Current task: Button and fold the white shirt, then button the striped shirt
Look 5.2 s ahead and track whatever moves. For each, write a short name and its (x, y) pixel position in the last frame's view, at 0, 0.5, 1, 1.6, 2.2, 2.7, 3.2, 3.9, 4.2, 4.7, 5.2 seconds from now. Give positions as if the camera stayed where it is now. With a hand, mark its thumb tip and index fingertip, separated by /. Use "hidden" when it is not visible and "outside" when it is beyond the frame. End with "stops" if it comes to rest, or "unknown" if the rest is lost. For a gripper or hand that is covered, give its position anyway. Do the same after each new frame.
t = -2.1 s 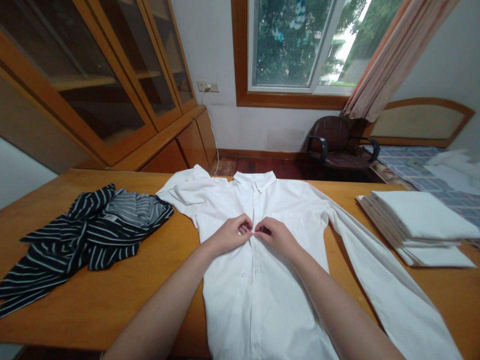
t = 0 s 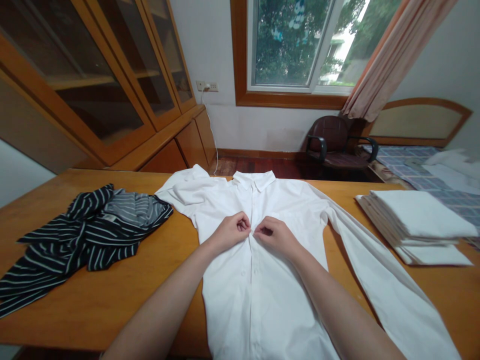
left hand: (249, 231)/(248, 229) (250, 231)/(248, 229) (249, 231)/(248, 230) (248, 232)/(246, 231) (250, 231)/(248, 230) (248, 232)/(249, 230) (248, 230)/(252, 230) (253, 234)/(254, 238) (250, 234)/(253, 236) (250, 234)/(252, 235) (251, 230)/(255, 217)
right hand: (258, 234)/(256, 235) (256, 234)/(257, 235) (256, 233)/(257, 235) (255, 233)/(257, 235) (256, 232)/(256, 233) (257, 232)/(256, 234) (259, 230)/(254, 228) (258, 229)/(255, 216) (259, 228)/(257, 213) (260, 226)/(259, 212) (264, 221)/(269, 206)

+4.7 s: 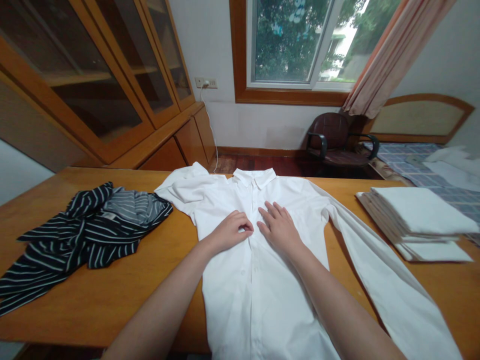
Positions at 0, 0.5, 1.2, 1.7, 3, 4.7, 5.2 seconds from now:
left hand: (251, 232)/(252, 232) (251, 228)/(255, 214) (245, 225)/(243, 206) (243, 220)/(241, 204) (226, 247)/(230, 240) (202, 240)/(195, 220) (197, 229)/(201, 214)
right hand: (260, 223)/(259, 209) (264, 218)/(269, 204) (265, 221)/(268, 205) (266, 219)/(270, 203) (271, 209)/(273, 197) (277, 209)/(276, 200) (277, 209)/(276, 201)

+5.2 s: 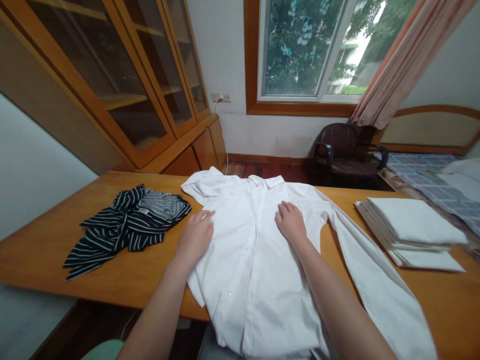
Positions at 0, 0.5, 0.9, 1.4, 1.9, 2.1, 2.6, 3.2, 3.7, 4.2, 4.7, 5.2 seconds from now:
white button-up shirt: (259, 250) (257, 249) (258, 249) (257, 249) (256, 250) (256, 250) (260, 245) (265, 236) (266, 239) stops
left hand: (212, 224)/(215, 213) (252, 224)/(254, 213) (243, 243)/(249, 239) (252, 245)/(252, 247) (248, 247)/(252, 248) (248, 247)/(251, 249) (251, 243)/(252, 246) (258, 236)/(258, 239) (256, 241)/(257, 244) stops
right hand: (279, 213)/(279, 205) (279, 212)/(279, 204) (280, 211)/(279, 204) (262, 241)/(260, 243) (256, 249)/(258, 249) (256, 252)/(259, 250) (268, 248)/(264, 239) (271, 237)/(272, 240) (270, 258)/(271, 249) (269, 247)/(272, 245) (269, 243)/(269, 246) (263, 241)/(266, 247)

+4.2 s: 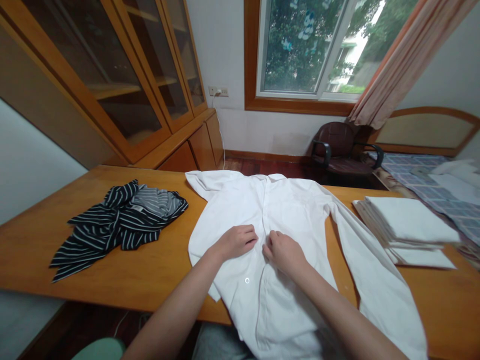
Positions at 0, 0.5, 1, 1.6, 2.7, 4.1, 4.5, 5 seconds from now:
right hand: (268, 245)/(272, 244) (268, 242)/(269, 245) (264, 240)/(266, 246) (269, 242)/(271, 240) (264, 242)/(264, 245) (261, 242)/(264, 239) stops

